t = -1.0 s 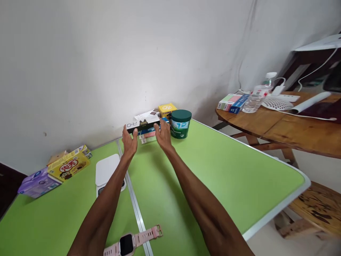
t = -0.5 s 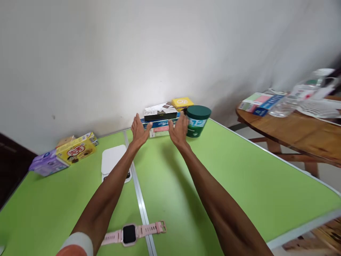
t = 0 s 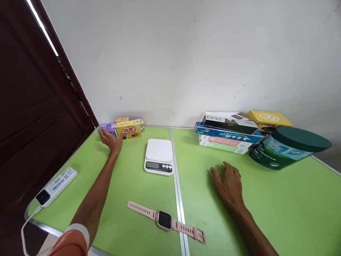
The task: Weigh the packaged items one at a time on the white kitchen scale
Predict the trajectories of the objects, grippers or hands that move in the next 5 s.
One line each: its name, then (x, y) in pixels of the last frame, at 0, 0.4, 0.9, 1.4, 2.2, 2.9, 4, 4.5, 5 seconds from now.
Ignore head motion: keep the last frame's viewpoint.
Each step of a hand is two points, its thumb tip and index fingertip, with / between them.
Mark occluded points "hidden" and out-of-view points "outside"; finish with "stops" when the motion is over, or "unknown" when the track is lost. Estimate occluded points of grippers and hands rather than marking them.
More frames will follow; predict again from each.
purple soft pack: (108, 129) (108, 130) (109, 132) (111, 144) (159, 145) (158, 144) (165, 143) (265, 171) (290, 172)
left hand: (123, 132)/(103, 126) (118, 135)/(96, 129) (118, 138)/(97, 131) (118, 151)/(101, 146) (158, 156)/(149, 145) (135, 149)/(136, 148) (169, 156)/(159, 143) (277, 193)/(244, 160) (301, 199)/(262, 162)
right hand: (212, 168)/(217, 161) (178, 150)/(178, 144) (117, 143)/(120, 133) (121, 156)/(118, 146) (170, 162)/(169, 146) (185, 165)/(182, 159) (171, 153)/(179, 139) (271, 186)/(279, 174) (300, 189)/(308, 186)

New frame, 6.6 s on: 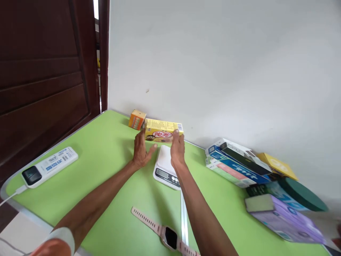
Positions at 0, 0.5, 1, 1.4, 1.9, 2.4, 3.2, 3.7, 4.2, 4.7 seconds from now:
yellow snack box with red lettering: (163, 132) (183, 155) (182, 155) (182, 155) (182, 155) (182, 155) (182, 155) (189, 154) (234, 182) (245, 184)
left hand: (155, 145)/(146, 128) (169, 164)/(163, 146) (150, 151)/(149, 148) (150, 148)/(150, 151) (154, 151)/(151, 150) (155, 153)/(151, 151) (159, 154)/(152, 143) (179, 166)/(170, 147) unknown
right hand: (177, 129)/(172, 132) (199, 162)/(189, 156) (209, 187)/(195, 179) (211, 190)/(197, 187) (205, 188)/(196, 185) (203, 188)/(196, 184) (200, 180)/(195, 172) (205, 171)/(196, 158) (247, 201)/(245, 192) (240, 200)/(249, 195)

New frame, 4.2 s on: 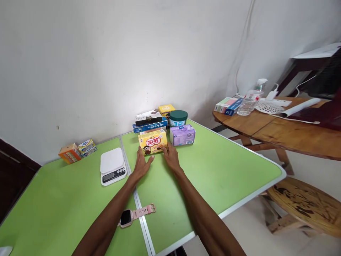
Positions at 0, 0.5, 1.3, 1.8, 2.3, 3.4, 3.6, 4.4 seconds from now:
yellow snack box with red lettering: (153, 142) (159, 137) stops
yellow and white soap pack: (87, 148) (87, 148) (87, 148) (87, 148) (91, 150) (80, 166) (99, 157) (112, 162)
right hand: (163, 147)/(163, 142) (163, 148)/(166, 141) (161, 151)/(161, 146) (111, 149)/(111, 146) (93, 154)/(90, 143) (88, 173)/(83, 164) (104, 165)/(100, 157) (133, 157)/(135, 158)

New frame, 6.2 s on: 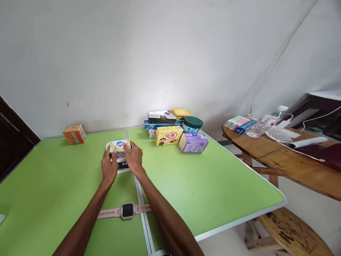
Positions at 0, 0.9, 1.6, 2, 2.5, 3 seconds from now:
yellow and white soap pack: (120, 149) (168, 148) (173, 144) stops
small orange box: (75, 134) (75, 134) (75, 134) (75, 134) (77, 134) (74, 163)
left hand: (116, 149)/(114, 144) (164, 151)/(158, 146) (163, 150)/(157, 141) (85, 141)/(73, 137) (85, 138)/(75, 138) (84, 168)/(69, 169)
right hand: (125, 143)/(124, 144) (174, 151)/(176, 152) (172, 155)/(173, 156) (111, 146)/(113, 147) (75, 140)/(76, 137) (71, 174)/(79, 157)

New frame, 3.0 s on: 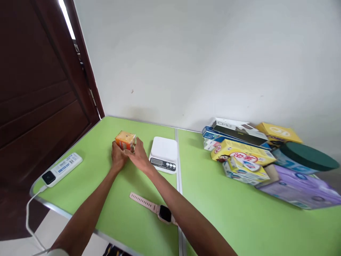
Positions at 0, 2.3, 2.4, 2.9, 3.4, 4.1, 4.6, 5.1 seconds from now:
small orange box: (126, 142) (167, 141) (167, 141) (167, 141) (165, 138) (205, 155) (327, 231) (312, 210)
left hand: (131, 148)/(121, 145) (150, 145)/(146, 139) (151, 145)/(147, 139) (153, 146)/(143, 134) (162, 133)/(153, 126) (214, 155)/(204, 143) (340, 244)/(298, 196) (308, 230)/(285, 191)
right hand: (123, 150)/(131, 138) (181, 203)/(167, 209) (186, 174)/(175, 181) (189, 156)/(186, 148) (169, 151)/(177, 139) (202, 164)/(217, 149) (325, 240)/(327, 223) (315, 221)/(313, 217)

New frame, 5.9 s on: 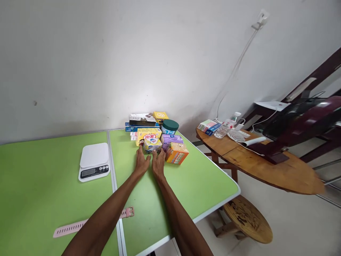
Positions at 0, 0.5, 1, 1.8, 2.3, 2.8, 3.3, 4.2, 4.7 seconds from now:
yellow and white soap pack: (152, 145) (153, 144) (149, 148) (97, 152) stops
left hand: (149, 156)/(141, 145) (152, 147)/(144, 140) (148, 156)/(142, 146) (94, 159)/(91, 149) (80, 164)/(71, 157) (77, 167)/(76, 163) (77, 168)/(76, 164) stops
right hand: (155, 150)/(160, 146) (159, 146)/(159, 145) (157, 148)/(154, 152) (102, 148)/(103, 150) (121, 161)/(123, 160) (125, 163)/(124, 162) stops

